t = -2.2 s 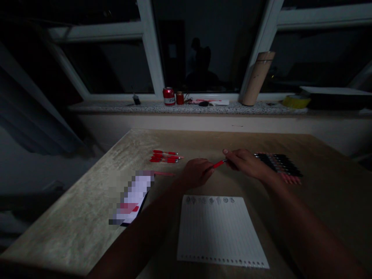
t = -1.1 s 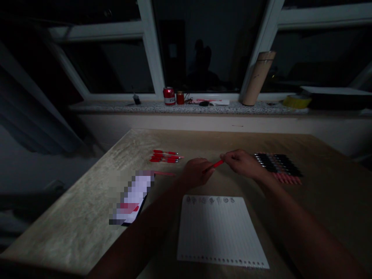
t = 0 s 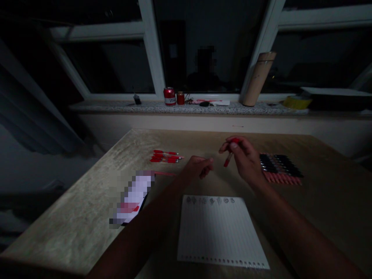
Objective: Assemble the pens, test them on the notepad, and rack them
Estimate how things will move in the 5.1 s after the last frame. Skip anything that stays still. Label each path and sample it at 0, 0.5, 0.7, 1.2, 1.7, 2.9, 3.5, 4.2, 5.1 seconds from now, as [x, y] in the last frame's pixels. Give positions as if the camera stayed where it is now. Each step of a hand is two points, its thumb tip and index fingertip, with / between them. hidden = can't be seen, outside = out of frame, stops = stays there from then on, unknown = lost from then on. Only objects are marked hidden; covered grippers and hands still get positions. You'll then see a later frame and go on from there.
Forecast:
red retractable pen: [231, 151] [235, 166] [235, 166] [235, 166] [234, 166] [234, 165] [233, 165] [233, 165] [227, 158]
left hand: [214, 159]/[212, 170] [229, 175]/[227, 182] [229, 176]/[227, 182] [229, 176]/[227, 182] [229, 176]/[227, 183] [230, 179]/[225, 181] [230, 180]/[224, 181] [229, 180]/[225, 181] [222, 173]/[219, 176]
right hand: [232, 146]/[227, 144] [244, 142]/[247, 155] [244, 143]/[247, 155] [244, 142]/[247, 155] [244, 142]/[247, 154] [244, 139]/[237, 146] [245, 138]/[236, 146] [245, 138]/[237, 145] [220, 154]/[222, 164]

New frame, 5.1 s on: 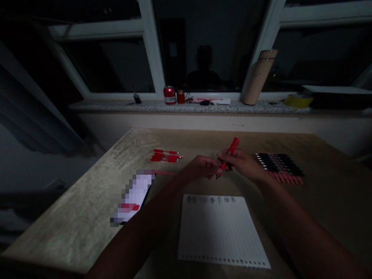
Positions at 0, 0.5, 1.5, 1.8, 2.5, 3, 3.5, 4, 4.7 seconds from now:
red retractable pen: [227, 157] [214, 186] [212, 191] [211, 192] [213, 191] [214, 190] [212, 192] [212, 191] [223, 179]
left hand: [223, 173]/[220, 175] [189, 200]/[192, 195] [191, 202]/[192, 196] [190, 201]/[191, 196] [190, 202]/[192, 196] [190, 202]/[192, 197] [189, 200]/[192, 197] [190, 201]/[192, 197] [199, 191]/[203, 194]
right hand: [221, 153]/[222, 163] [194, 195]/[204, 194] [198, 198]/[206, 198] [196, 198]/[205, 198] [198, 197]/[207, 199] [198, 196]/[207, 197] [197, 197]/[206, 198] [198, 197]/[206, 198] [204, 182]/[215, 185]

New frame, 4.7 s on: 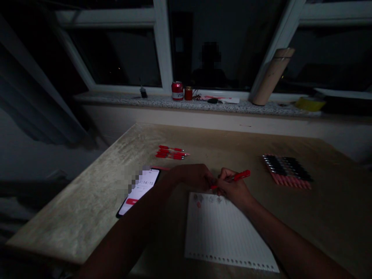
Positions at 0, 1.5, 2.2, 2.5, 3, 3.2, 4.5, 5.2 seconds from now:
red retractable pen: [231, 179] [225, 174] [258, 163] [275, 164] [275, 164] [274, 167] [272, 167] [276, 164]
left hand: [206, 190]/[210, 193] [210, 186]/[207, 188] [259, 181]/[252, 179] [279, 164]/[267, 164] [278, 145]/[278, 146] [272, 146]/[276, 146] [266, 150]/[271, 150] [268, 148]/[269, 146]
right hand: [212, 181]/[223, 184] [237, 161]/[236, 168] [263, 170]/[259, 173] [281, 172]/[278, 179] [286, 171]/[287, 177] unknown

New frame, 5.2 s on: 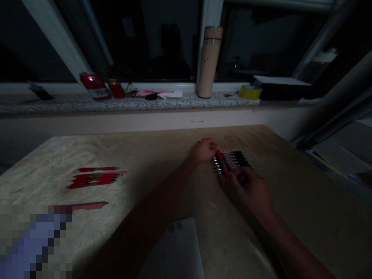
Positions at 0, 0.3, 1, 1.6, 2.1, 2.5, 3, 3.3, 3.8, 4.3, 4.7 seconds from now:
red retractable pen: [99, 175] [99, 175] [99, 175] [112, 175] [116, 169] [147, 168] [163, 184] [163, 184] [163, 183] [162, 182] [166, 178]
left hand: [214, 150]/[217, 147] [209, 144]/[210, 146] [122, 166]/[125, 166] [85, 185]/[94, 179] [86, 174]/[93, 164] [133, 159]/[141, 155] [151, 169]/[160, 172] [151, 169]/[160, 171] [152, 167]/[160, 169] [149, 165]/[155, 170] [151, 179]/[159, 180]
right hand: [230, 175]/[234, 179] [219, 171]/[222, 175] [136, 192]/[140, 196] [110, 184]/[114, 181] [122, 178]/[124, 176] [139, 172]/[140, 178] [154, 159]/[153, 174] [154, 160]/[153, 173] [156, 157]/[152, 172] [156, 157]/[150, 172] [161, 153]/[158, 168]

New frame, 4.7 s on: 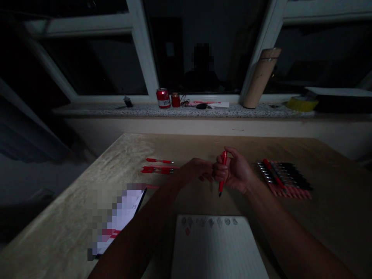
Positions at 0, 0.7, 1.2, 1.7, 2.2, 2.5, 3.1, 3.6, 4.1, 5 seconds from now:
red retractable pen: [223, 173] [224, 170] [226, 168] [227, 168] [217, 171] [215, 175] stops
left hand: [214, 170]/[217, 173] [219, 194]/[220, 193] [219, 189]/[220, 189] [219, 182]/[220, 186] [207, 178]/[207, 180] [207, 175]/[207, 178] [207, 174]/[206, 179] stops
right hand: [224, 150]/[224, 162] [229, 151]/[231, 157] [232, 150]/[236, 156] [236, 148]/[238, 156] [218, 171]/[217, 171] [215, 178]/[214, 178] stops

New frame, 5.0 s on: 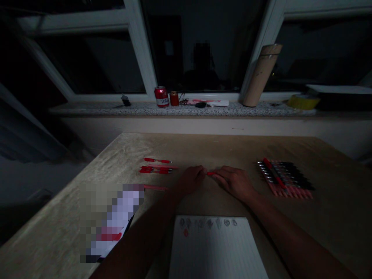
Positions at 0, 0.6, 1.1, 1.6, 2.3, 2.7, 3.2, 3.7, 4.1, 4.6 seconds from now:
left hand: [206, 172]/[204, 178] [206, 171]/[203, 179] [206, 172]/[203, 178] [206, 171]/[203, 180] [205, 171]/[201, 178] [203, 170]/[200, 176] [199, 171]/[198, 171] [198, 174]/[198, 171] [203, 173]/[202, 171] [199, 169]/[199, 170]

